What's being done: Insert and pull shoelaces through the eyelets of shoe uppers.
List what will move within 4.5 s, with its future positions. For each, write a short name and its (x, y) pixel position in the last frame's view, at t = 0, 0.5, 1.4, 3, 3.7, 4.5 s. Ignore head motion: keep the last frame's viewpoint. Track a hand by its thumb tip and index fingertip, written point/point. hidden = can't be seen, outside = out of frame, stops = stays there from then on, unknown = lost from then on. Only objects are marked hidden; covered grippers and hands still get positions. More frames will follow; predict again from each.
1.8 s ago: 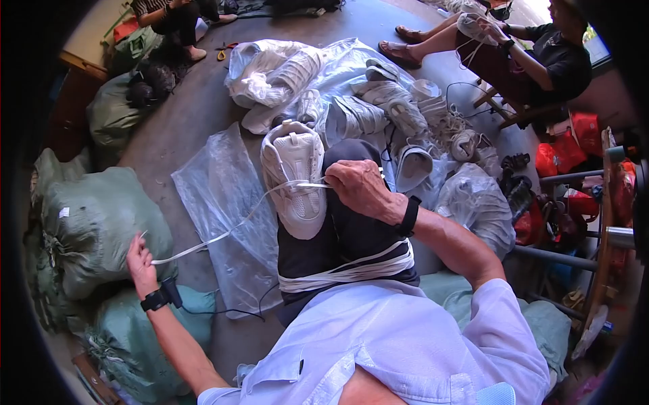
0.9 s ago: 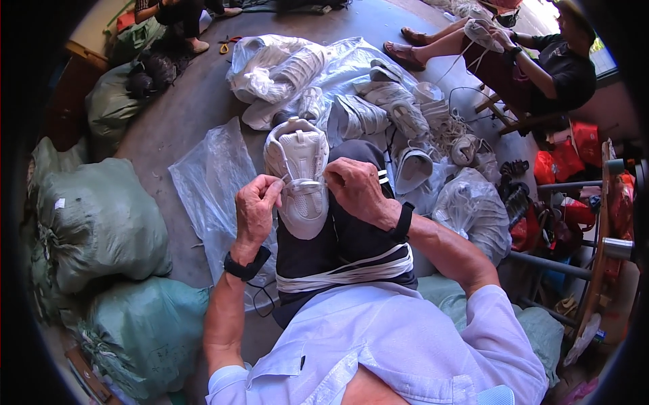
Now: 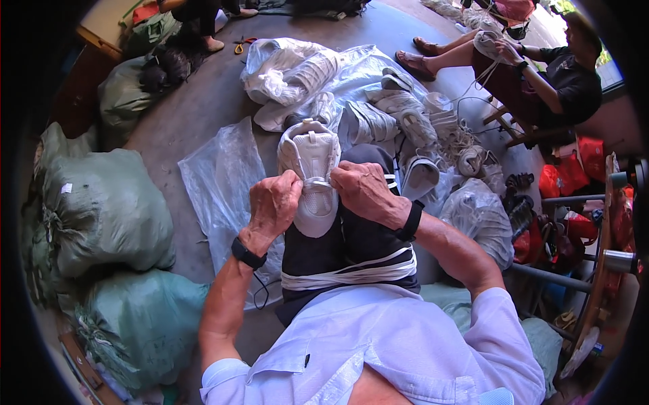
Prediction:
left hand: (298, 182)/(294, 183) (301, 186)/(305, 181) (298, 138)/(298, 146) (303, 137)/(299, 142) (307, 131)/(304, 139) (60, 209)/(63, 211)
right hand: (340, 185)/(342, 182) (341, 185)/(338, 179) (298, 134)/(300, 129) (493, 133)/(494, 134) (350, 181)/(356, 177) (337, 186)/(332, 171)

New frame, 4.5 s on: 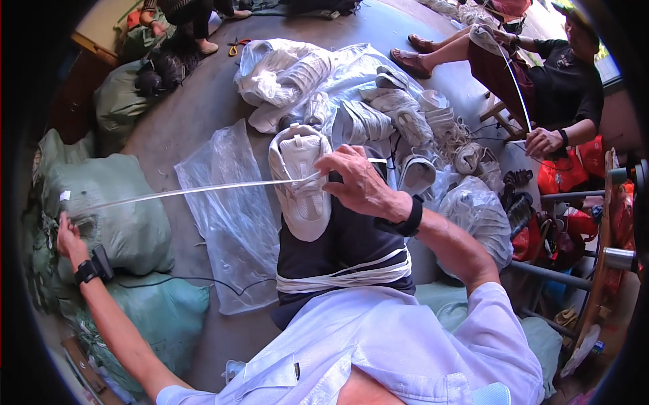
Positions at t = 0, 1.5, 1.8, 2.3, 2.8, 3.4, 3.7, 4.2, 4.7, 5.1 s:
left hand: (56, 222)/(59, 223) (59, 223)/(63, 218) (71, 239)/(74, 237) (87, 266)/(89, 262) (211, 191)/(217, 189) (278, 189)/(278, 190) (278, 188)/(278, 191) (283, 174)/(285, 159) (295, 176)/(289, 176) (298, 152)/(296, 150)
right hand: (325, 189)/(319, 174) (543, 147)/(539, 147) (509, 121)/(506, 118) (332, 170)/(335, 169) (324, 174)/(334, 175) (326, 175)/(333, 175) (327, 175)/(334, 176) (328, 169)/(322, 160) (318, 172)/(321, 171) (280, 137)/(283, 133)

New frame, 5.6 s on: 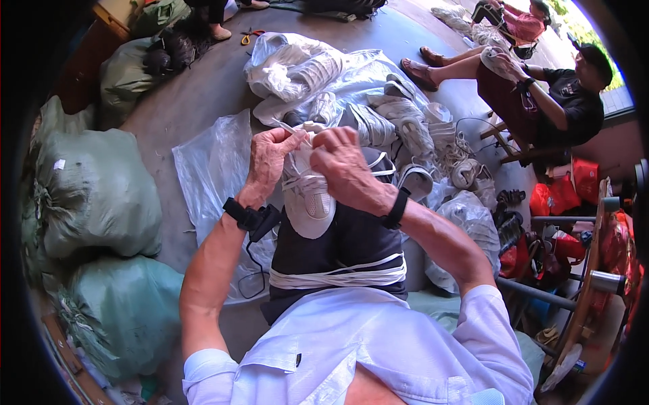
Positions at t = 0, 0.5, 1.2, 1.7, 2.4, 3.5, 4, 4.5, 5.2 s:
white shoelace: (305, 181) (318, 172) (321, 171) (321, 171) (314, 172) (313, 166) stops
left hand: (303, 134)/(306, 137) (310, 137)/(313, 139) (304, 174)/(302, 168) (295, 170)/(291, 169) (312, 155)/(315, 143) (106, 146)/(104, 146) (213, 141)/(211, 122) (305, 166)/(304, 160) (285, 161)/(278, 163)
right hand: (329, 170)/(320, 163) (493, 126)/(496, 128) (489, 136)/(492, 138) (529, 150)/(530, 153) (328, 182)/(326, 175) (338, 177)/(337, 165) (330, 167)/(329, 165) (374, 165)/(378, 166) (435, 140)/(438, 140)

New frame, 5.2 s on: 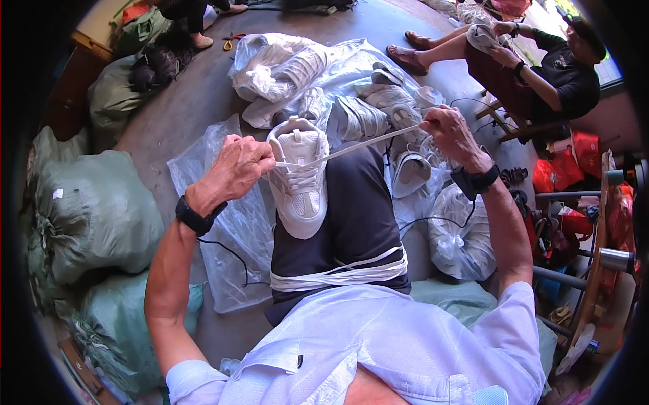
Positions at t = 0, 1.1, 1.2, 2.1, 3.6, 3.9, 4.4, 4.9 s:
left hand: (270, 165)/(265, 167) (246, 163)/(253, 163) (226, 162)/(233, 160) (108, 245)/(107, 242) (279, 171)/(278, 177) (279, 165)/(280, 154) (285, 167)/(279, 166) (286, 167)/(284, 165)
right hand: (424, 125)/(427, 125) (525, 136)/(524, 143) (529, 135)/(525, 139) (338, 156)/(340, 156) (333, 167)/(333, 168) (330, 160)/(320, 151) (318, 169)/(324, 164) (309, 162)/(309, 158)

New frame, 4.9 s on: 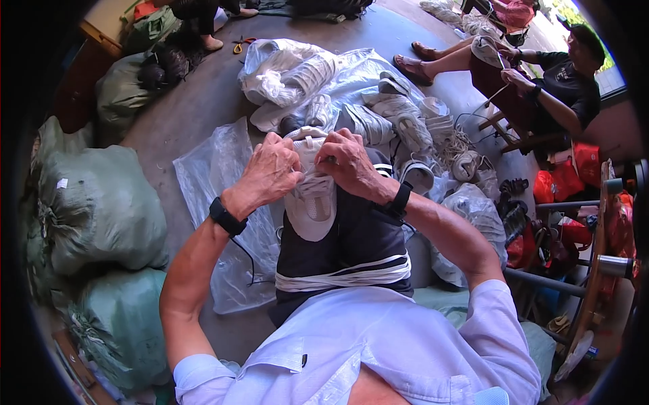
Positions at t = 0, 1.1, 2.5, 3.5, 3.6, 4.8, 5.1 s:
left hand: (297, 170)/(294, 168) (295, 133)/(300, 138) (297, 145)/(295, 148) (293, 169)/(293, 168) (294, 169)/(294, 168) (304, 162)/(302, 164) (301, 164)/(298, 166)
right hand: (318, 166)/(319, 162) (325, 171)/(328, 169) (298, 91)/(302, 97) (317, 150)/(319, 144) (317, 149)/(319, 144) (318, 163)/(321, 151) (320, 167)/(320, 150)

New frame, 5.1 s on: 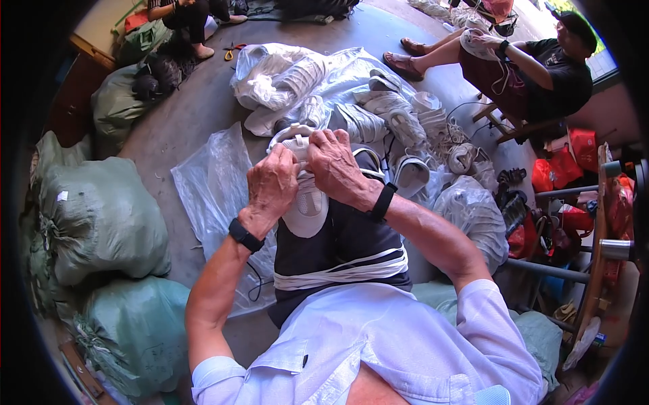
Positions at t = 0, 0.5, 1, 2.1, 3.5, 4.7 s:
left hand: (293, 163)/(290, 165) (298, 160)/(295, 163) (288, 158)/(284, 157) (245, 177)/(259, 183) (271, 171)/(286, 179) (257, 162)/(254, 163)
right hand: (312, 166)/(311, 148) (315, 164)/(315, 151) (425, 106)/(430, 107) (329, 154)/(327, 140) (381, 125)/(383, 121) (347, 152)/(344, 148)

